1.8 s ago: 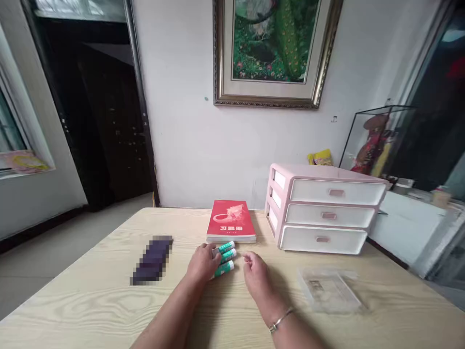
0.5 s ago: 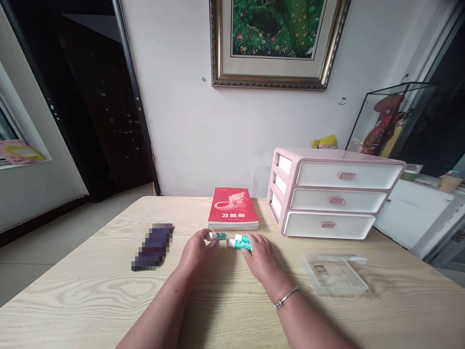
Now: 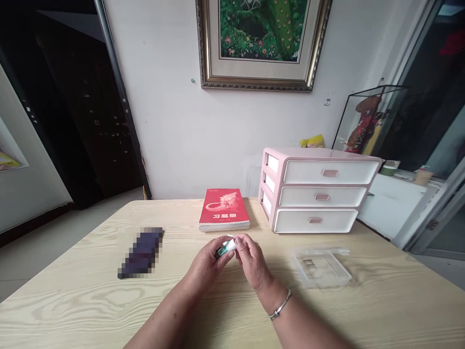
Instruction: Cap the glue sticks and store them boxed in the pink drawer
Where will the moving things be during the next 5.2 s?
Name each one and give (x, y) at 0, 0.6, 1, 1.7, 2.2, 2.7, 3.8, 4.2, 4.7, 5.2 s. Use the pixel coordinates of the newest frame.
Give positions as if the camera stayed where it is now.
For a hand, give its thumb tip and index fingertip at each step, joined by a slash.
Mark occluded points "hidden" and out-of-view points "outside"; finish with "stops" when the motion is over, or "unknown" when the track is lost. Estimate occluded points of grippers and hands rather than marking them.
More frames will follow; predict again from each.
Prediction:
green and white glue stick: (225, 248) (231, 259) (232, 261) (217, 240) (213, 238) (210, 235) stops
green and white glue stick: (232, 245) (232, 246) (232, 246) (232, 246) (232, 246) (238, 248) (228, 248) (238, 258) (239, 263) (226, 249)
white glue stick cap: (232, 243) hidden hidden hidden hidden hidden (241, 261) stops
white glue stick cap: (223, 243) (224, 244) (224, 244) (224, 244) (224, 244) hidden (219, 237) (232, 237) (247, 238) (261, 239)
left hand: (234, 252)/(235, 243) (239, 264)/(237, 262) (243, 266)/(238, 273) (221, 241)/(222, 247) (210, 242)/(213, 233) (225, 248)/(232, 236) (229, 243)/(229, 244) (239, 262)/(241, 252) (246, 265)/(240, 272) (228, 250)/(229, 252)
right hand: (239, 238)/(232, 243) (236, 244)/(232, 248) (239, 248)/(234, 254) (258, 232)/(251, 234) (256, 229)/(254, 233) (260, 237)/(258, 234) (244, 240)/(238, 241) (237, 239)/(235, 249) (239, 248)/(231, 251) (264, 229)/(256, 229)

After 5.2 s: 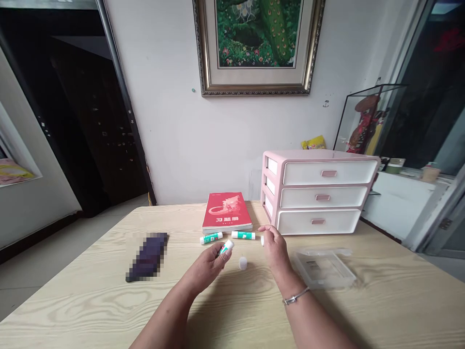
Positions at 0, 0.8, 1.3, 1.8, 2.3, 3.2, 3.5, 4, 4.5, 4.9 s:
green and white glue stick: (226, 249) (219, 240) stops
green and white glue stick: (243, 236) (243, 236) (245, 238) (233, 232) (232, 245) (233, 252) (222, 249) stops
white glue stick cap: (262, 240) (244, 249) stops
white glue stick cap: (235, 235) (235, 235) (238, 233) (227, 222) (239, 241) (269, 237) (254, 236) (247, 239) stops
left hand: (230, 251)/(231, 254) (212, 245)/(212, 231) (215, 246)/(221, 237) (226, 240)/(227, 230) (234, 255)/(235, 244) (232, 252)/(236, 264) (223, 253)/(225, 247) (223, 251)/(225, 240) (214, 242)/(215, 241) (179, 221)/(201, 270)
right hand: (265, 231)/(257, 231) (255, 235)/(250, 228) (252, 244)/(250, 240) (241, 240)/(235, 239) (250, 232)/(241, 239) (270, 230)/(262, 230) (255, 231)/(256, 227) (251, 242)/(250, 231) (254, 237)/(252, 232) (256, 211)/(248, 252)

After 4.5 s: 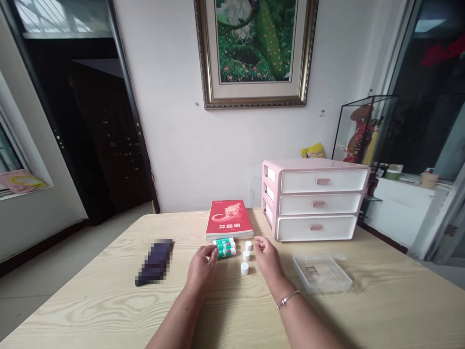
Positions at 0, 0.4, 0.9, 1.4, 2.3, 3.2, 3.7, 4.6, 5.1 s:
left hand: (218, 248)/(218, 248) (187, 227)/(207, 270) (117, 275)/outside (170, 283)/outside (192, 214)/(194, 258) (190, 227)/(195, 272) (192, 227)/(196, 270) stops
right hand: (255, 244)/(253, 239) (254, 218)/(248, 254) (284, 247)/outside (279, 271)/outside (246, 213)/(246, 251) (249, 228)/(251, 271) (246, 229)/(247, 268) (249, 225)/(250, 266) (247, 223)/(248, 263)

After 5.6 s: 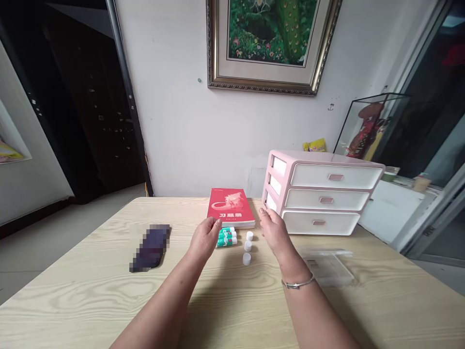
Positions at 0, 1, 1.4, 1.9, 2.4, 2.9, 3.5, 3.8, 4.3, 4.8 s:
green and white glue stick: (227, 242) (235, 245) (234, 245) (237, 243) (233, 244) (232, 246) stops
white glue stick cap: (248, 246) (250, 244) (251, 242) (247, 234) (241, 237) (240, 240) (239, 242) stops
left hand: (221, 221)/(220, 230) (230, 249)/(229, 243) (230, 249)/(230, 243) (239, 245)/(237, 247) (235, 247)/(236, 248) (235, 250)/(234, 253) (236, 250)/(235, 253) (236, 249)/(237, 252) (236, 250)/(238, 247) (236, 250)/(235, 251)
right hand: (258, 210)/(260, 221) (249, 246)/(248, 246) (247, 243)/(247, 244) (249, 231)/(243, 231) (244, 235)/(239, 232) (243, 238)/(236, 234) (242, 239)/(235, 236) (240, 241)/(232, 238) (238, 238)/(235, 242) (239, 241)/(234, 238)

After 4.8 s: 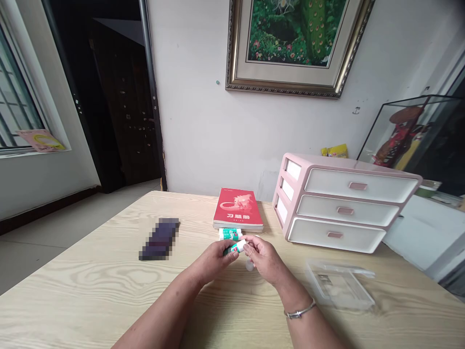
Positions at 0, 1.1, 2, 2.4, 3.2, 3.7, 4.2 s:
green and white glue stick: (230, 237) (230, 237) (230, 237) (233, 236) (236, 239) (241, 242) (239, 248)
green and white glue stick: (234, 248) hidden (237, 257) stops
white glue stick cap: (250, 266) (250, 266) (250, 266) (252, 260) (256, 238) (252, 238) (249, 241)
white glue stick cap: (242, 244) hidden (243, 255) (241, 259) stops
left hand: (241, 252)/(240, 254) (229, 233)/(221, 254) (237, 256)/(234, 253) (229, 243)/(232, 236) (232, 242)/(233, 240) (237, 245)/(238, 245) (241, 249)/(239, 257)
right hand: (244, 244)/(239, 240) (260, 231)/(257, 245) (254, 242)/(253, 244) (250, 264)/(251, 260) (256, 235)/(255, 235) (256, 234)/(250, 232) (251, 239)/(246, 234)

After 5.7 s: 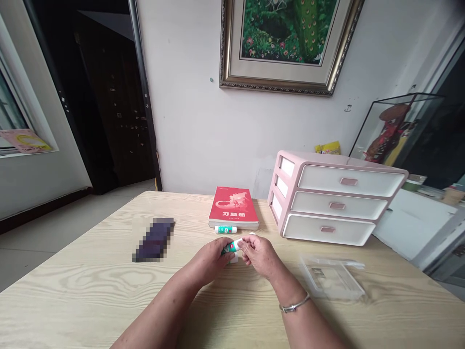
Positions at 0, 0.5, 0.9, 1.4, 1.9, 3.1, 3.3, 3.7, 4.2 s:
green and white glue stick: (232, 247) (237, 247) (227, 245) (214, 246) (215, 248) (223, 242) (227, 254) (230, 261) (228, 260)
green and white glue stick: (229, 258) (229, 258) (229, 258) (229, 258) (225, 259) (362, 295) (413, 319) (372, 287) (340, 266)
white glue stick cap: (239, 243) (244, 247) (233, 240) (218, 235) (218, 240) (226, 237) (233, 249) (237, 258) (235, 258)
white glue stick cap: (235, 259) (235, 259) (235, 259) (235, 259) hidden (367, 324) (413, 342) (364, 285) (331, 263)
left hand: (233, 254)/(234, 251) (234, 253)/(238, 247) (233, 239)/(229, 255) (218, 230)/(218, 250) (218, 232)/(217, 252) (233, 243)/(227, 252) (241, 256)/(228, 260) (241, 265)/(229, 269) (237, 265)/(227, 268)
right hand: (238, 241)/(237, 244) (242, 234)/(249, 254) (251, 229)/(251, 248) (238, 241)/(238, 246) (231, 253)/(229, 247) (354, 287)/(344, 284) (387, 299)/(385, 301) (352, 262)/(353, 261) (324, 253)/(325, 255)

